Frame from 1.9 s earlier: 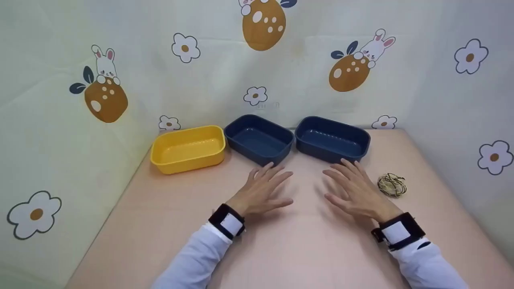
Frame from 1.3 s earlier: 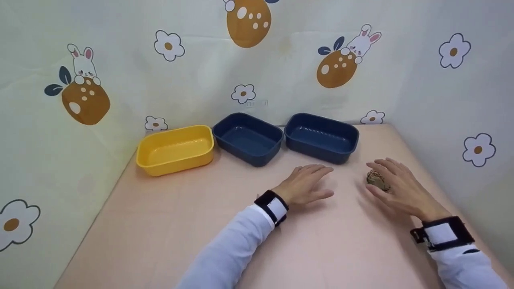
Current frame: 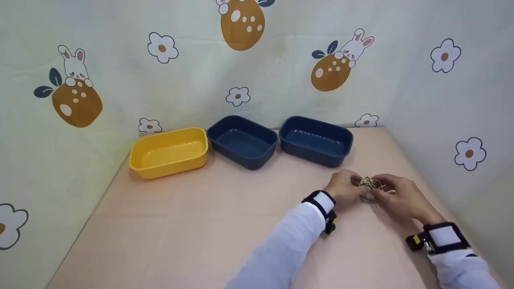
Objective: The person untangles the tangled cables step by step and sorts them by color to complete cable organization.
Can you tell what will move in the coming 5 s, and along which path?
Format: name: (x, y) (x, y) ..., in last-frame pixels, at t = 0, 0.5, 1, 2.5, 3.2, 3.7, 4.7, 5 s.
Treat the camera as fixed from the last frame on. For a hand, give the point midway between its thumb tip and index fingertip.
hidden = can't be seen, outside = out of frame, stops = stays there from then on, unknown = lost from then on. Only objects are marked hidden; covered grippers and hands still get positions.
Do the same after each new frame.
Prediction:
tangled cable bundle: (369, 189) (339, 184) (299, 181) (261, 160) (254, 164) (254, 167) (245, 159) (247, 161)
yellow cable: hidden hidden hidden hidden (275, 149) (286, 145) (291, 142) (285, 147)
left hand: (363, 187) (335, 182) (297, 180) (272, 157) (266, 163) (266, 165) (254, 156) (256, 159)
right hand: (368, 187) (340, 184) (303, 180) (275, 157) (283, 156) (298, 146) (311, 140) (296, 151)

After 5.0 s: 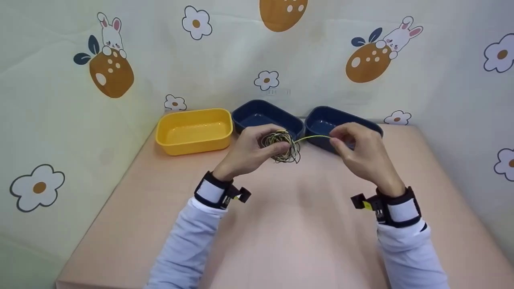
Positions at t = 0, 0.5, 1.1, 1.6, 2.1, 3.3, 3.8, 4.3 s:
tangled cable bundle: (281, 146) (289, 157) (293, 151) (288, 147) (284, 142) (289, 149) stops
yellow cable: (316, 136) (310, 154) (315, 145) (322, 138) (328, 133) (309, 148) (309, 151) (317, 146)
left hand: (287, 145) (294, 154) (290, 149) (283, 144) (277, 138) (285, 147) (290, 155) (288, 152)
right hand: (328, 142) (306, 157) (315, 148) (325, 140) (333, 136) (306, 152) (306, 154) (316, 149)

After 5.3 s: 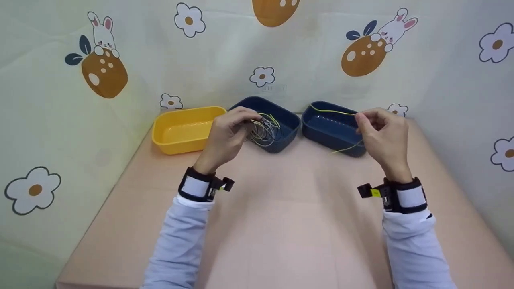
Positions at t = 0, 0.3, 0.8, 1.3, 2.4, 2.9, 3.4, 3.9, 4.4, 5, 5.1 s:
tangled cable bundle: (264, 129) (265, 129) (268, 131) (274, 136) (280, 142) (276, 144) (277, 153) (275, 159) (274, 162) (267, 142) (267, 139)
yellow cable: (353, 115) (353, 134) (350, 114) (327, 128) hidden hidden (331, 132) stops
yellow cable: hidden hidden hidden hidden (289, 133) (289, 131) (300, 131) (306, 132) (311, 132) (316, 122) (317, 122)
left hand: (255, 124) (255, 124) (259, 125) (267, 129) (275, 136) (273, 139) (273, 147) (272, 155) (273, 158) (264, 135) (263, 133)
right hand: (353, 119) (355, 124) (356, 124) (336, 130) (305, 143) (320, 132) (338, 122) (346, 117) (352, 114) (361, 113) (363, 113)

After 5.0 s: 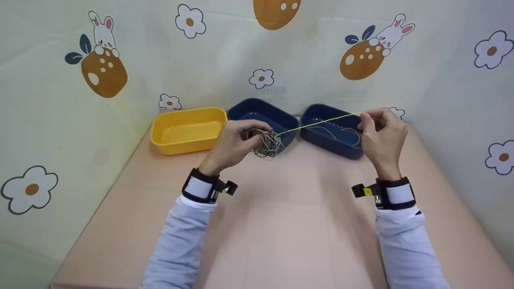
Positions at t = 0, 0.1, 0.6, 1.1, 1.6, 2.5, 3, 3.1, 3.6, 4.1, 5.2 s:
tangled cable bundle: (267, 143) (266, 141) (260, 137) (259, 132) (251, 128) (260, 132) (272, 138) (276, 140) (285, 147) (286, 148) (273, 136)
yellow cable: (321, 123) (322, 123) (324, 119) (321, 116) (338, 111) (339, 128) (327, 128) stops
left hand: (264, 137) (263, 135) (257, 131) (252, 124) (243, 119) (253, 125) (266, 131) (269, 133) (280, 138) (281, 139) (264, 130)
right hand: (360, 116) (362, 116) (369, 114) (371, 113) (379, 114) (360, 131) (344, 130) (334, 131) (301, 144) (302, 144) (318, 135)

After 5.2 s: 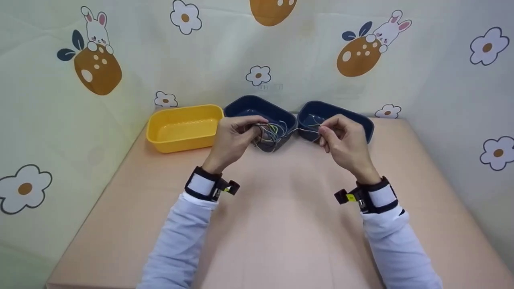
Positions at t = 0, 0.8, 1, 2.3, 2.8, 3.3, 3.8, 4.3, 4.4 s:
tangled cable bundle: (271, 133) (263, 128) (261, 127) (194, 99) (176, 98) (182, 98) (215, 108) (251, 125) (251, 125)
black cable: (305, 130) (312, 126) (314, 125) (240, 112) (185, 124) (188, 121) (163, 119) stops
left hand: (261, 127) (255, 122) (252, 120) (183, 94) (165, 92) (173, 93) (205, 100) (243, 117) (242, 117)
right hand: (316, 132) (336, 123) (344, 120) (276, 116) (223, 117) (213, 125) (234, 114) (283, 121) (286, 122)

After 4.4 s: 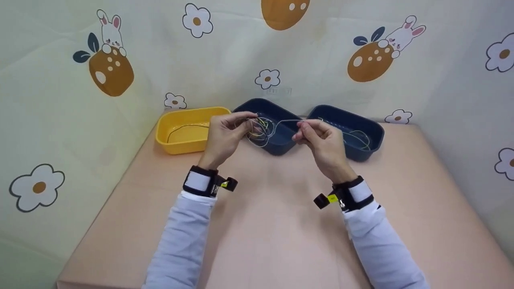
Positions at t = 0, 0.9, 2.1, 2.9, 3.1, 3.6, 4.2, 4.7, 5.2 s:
tangled cable bundle: (260, 130) (249, 126) (226, 116) (239, 119) (239, 120) (253, 126) (268, 133) (265, 130) (250, 118)
white cable: (288, 121) (298, 136) (311, 117) (274, 125) (272, 133) (274, 137) hidden hidden hidden
left hand: (252, 122) (240, 117) (219, 109) (228, 112) (229, 112) (245, 118) (261, 125) (259, 123) (245, 112)
right hand: (296, 128) (316, 144) (340, 120) (285, 130) (286, 133) (286, 134) (283, 146) (289, 144) (296, 150)

